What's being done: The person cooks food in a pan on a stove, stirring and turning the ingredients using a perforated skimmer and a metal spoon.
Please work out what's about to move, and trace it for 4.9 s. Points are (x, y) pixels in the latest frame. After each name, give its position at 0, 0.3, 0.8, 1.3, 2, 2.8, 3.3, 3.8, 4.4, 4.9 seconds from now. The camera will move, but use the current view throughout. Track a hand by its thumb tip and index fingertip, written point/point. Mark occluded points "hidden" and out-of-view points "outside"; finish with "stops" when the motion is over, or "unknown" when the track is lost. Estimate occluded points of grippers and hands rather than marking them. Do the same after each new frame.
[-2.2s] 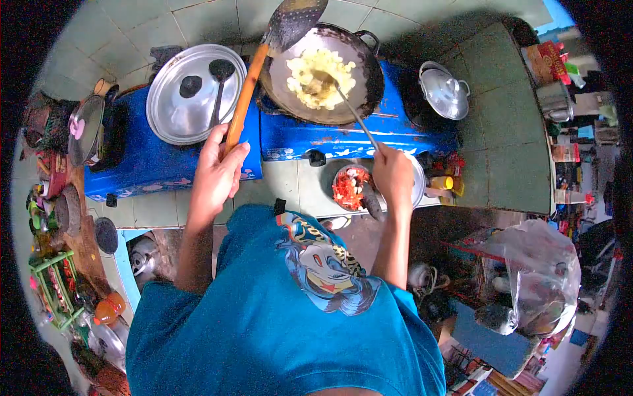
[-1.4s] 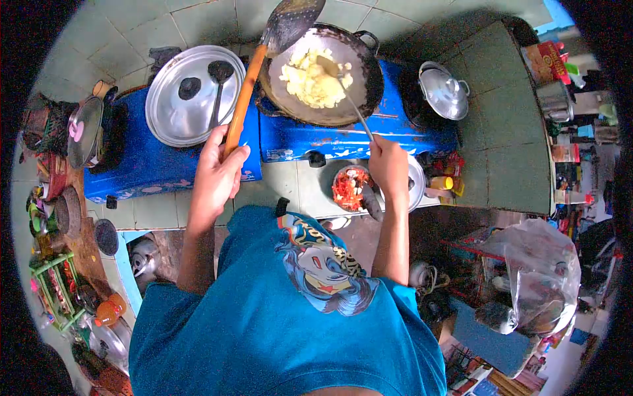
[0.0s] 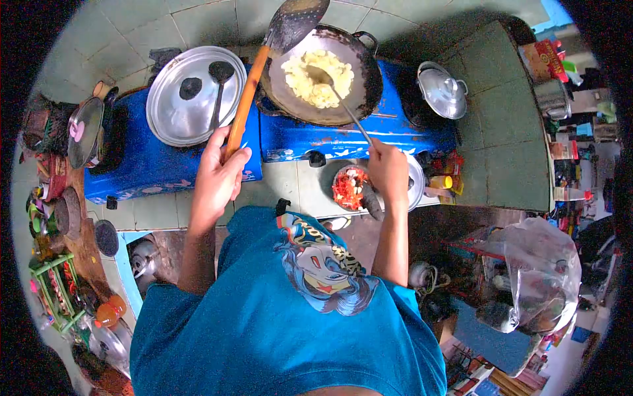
long metal spoon: (347, 109) (343, 111) (351, 105) (366, 106) (340, 95) (360, 108) (369, 116) (354, 101) (353, 93) (359, 99)
right hand: (370, 145)/(370, 145) (372, 151)/(371, 148) (375, 152)/(373, 148) (383, 149)/(382, 145) (370, 131)/(368, 124) (384, 155)/(385, 145) (388, 155)/(388, 150) (380, 136)/(379, 138) (375, 131)/(372, 124) (388, 145)/(389, 134)

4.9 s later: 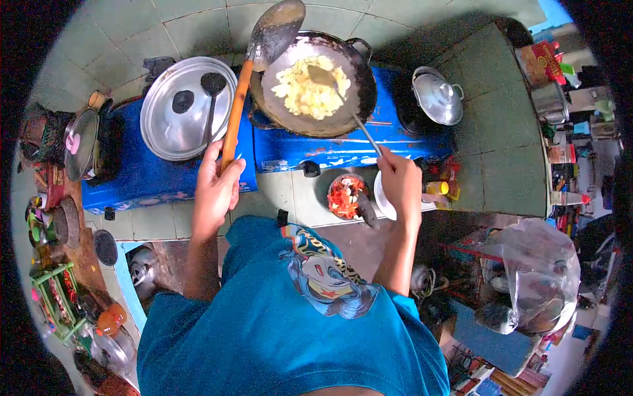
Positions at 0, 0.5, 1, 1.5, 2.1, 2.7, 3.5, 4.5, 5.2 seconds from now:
perforated skimmer with wooden handle: (248, 65) (265, 64) (249, 70) (265, 83) (258, 86) (256, 79) (261, 70) stops
long metal spoon: (351, 112) (339, 136) (378, 104) (339, 120) (356, 133) (344, 117) (350, 124) (336, 121) (337, 114)
pale yellow food pieces: (311, 87) (317, 90) (313, 92) (301, 94) (313, 104) (313, 92) stops
left hand: (243, 160)/(236, 142) (253, 157)/(247, 137) (244, 152)/(238, 142) (260, 149)/(256, 148) (239, 170)/(236, 162) (242, 161)/(238, 151) (245, 153)/(240, 140) (243, 148)/(237, 135) (243, 150)/(236, 136)
right hand: (382, 158)/(382, 146) (371, 178)/(370, 166) (395, 146)/(394, 147) (363, 151)/(361, 152) (394, 180)/(395, 164) (370, 164)/(371, 153) (377, 163)/(380, 152) (372, 157)/(372, 145) (366, 157)/(366, 145)

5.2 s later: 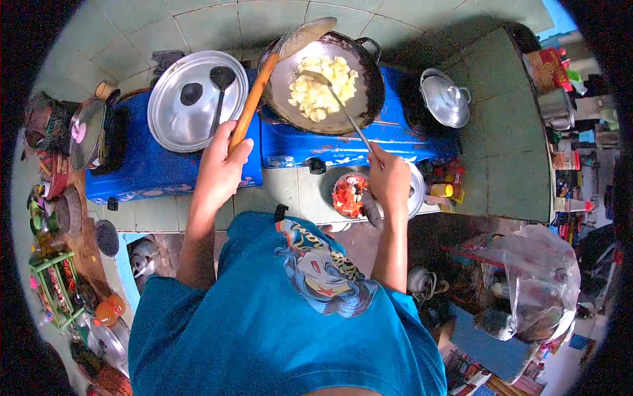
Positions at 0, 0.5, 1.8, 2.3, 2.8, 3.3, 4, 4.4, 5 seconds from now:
perforated skimmer with wooden handle: (271, 61) (268, 63) (268, 68) (278, 73) (269, 83) (258, 71) (276, 83) (267, 88) (261, 72)
long metal spoon: (345, 111) (336, 114) (370, 106) (356, 111) (372, 134) (384, 108) (353, 124) (367, 152) (342, 112)
pale yellow food pieces: (322, 86) (322, 87) (320, 90) (316, 90) (320, 94) (323, 84) (308, 99) (317, 94) (319, 85)
left hand: (250, 142)/(244, 129) (248, 144)/(242, 131) (251, 145)/(245, 132) (268, 133)/(264, 129) (239, 160)/(238, 151) (246, 146)/(243, 136) (262, 153)/(259, 150) (243, 170)/(243, 160) (249, 152)/(246, 144)
right hand: (373, 155)/(373, 143) (371, 158)/(370, 148) (391, 151)/(392, 143) (380, 140)/(379, 138) (418, 181)/(418, 166) (403, 149)/(404, 141) (382, 165)/(382, 157) (409, 201)/(408, 182) (370, 161)/(373, 147)

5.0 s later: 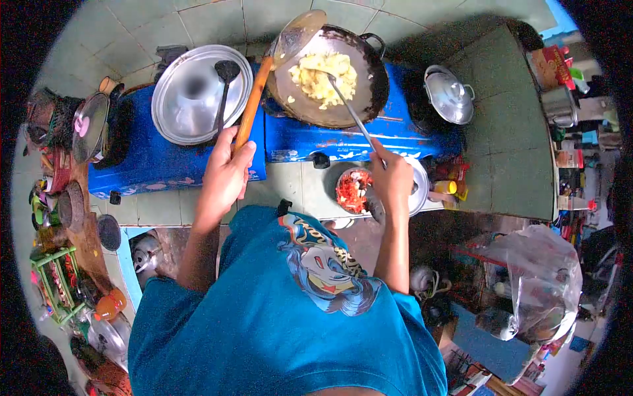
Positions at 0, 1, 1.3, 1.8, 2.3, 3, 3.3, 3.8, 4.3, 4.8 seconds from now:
perforated skimmer with wooden handle: (266, 63) (278, 66) (281, 65) (273, 62) (266, 58) (274, 61) (278, 62) (272, 61) stops
long metal spoon: (346, 105) (363, 109) (350, 107) (352, 92) (344, 94) (347, 98) (362, 95) (374, 97) (362, 122) (363, 97)
left hand: (253, 142)/(250, 135) (262, 141)/(256, 132) (264, 137)/(255, 128) (266, 136)/(259, 129) (257, 134)/(251, 125) (262, 137)/(255, 127) (265, 136)/(257, 125) (260, 136)/(254, 126) (262, 138)/(255, 129) (257, 141)/(251, 131)
right hand: (375, 154)/(377, 140) (385, 155)/(388, 144) (380, 148)/(381, 135) (377, 136)/(380, 125) (368, 136)/(368, 125) (374, 141)/(375, 130) (381, 134)/(385, 123) (398, 136)/(402, 125) (399, 174)/(399, 159) (384, 143)/(387, 131)

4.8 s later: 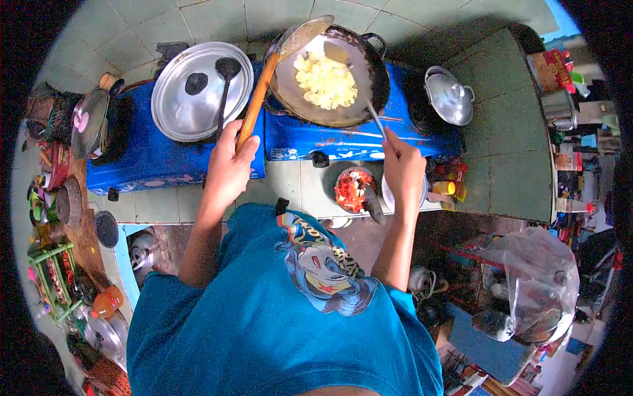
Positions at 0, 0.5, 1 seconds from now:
long metal spoon: (364, 96) (355, 98) (348, 100)

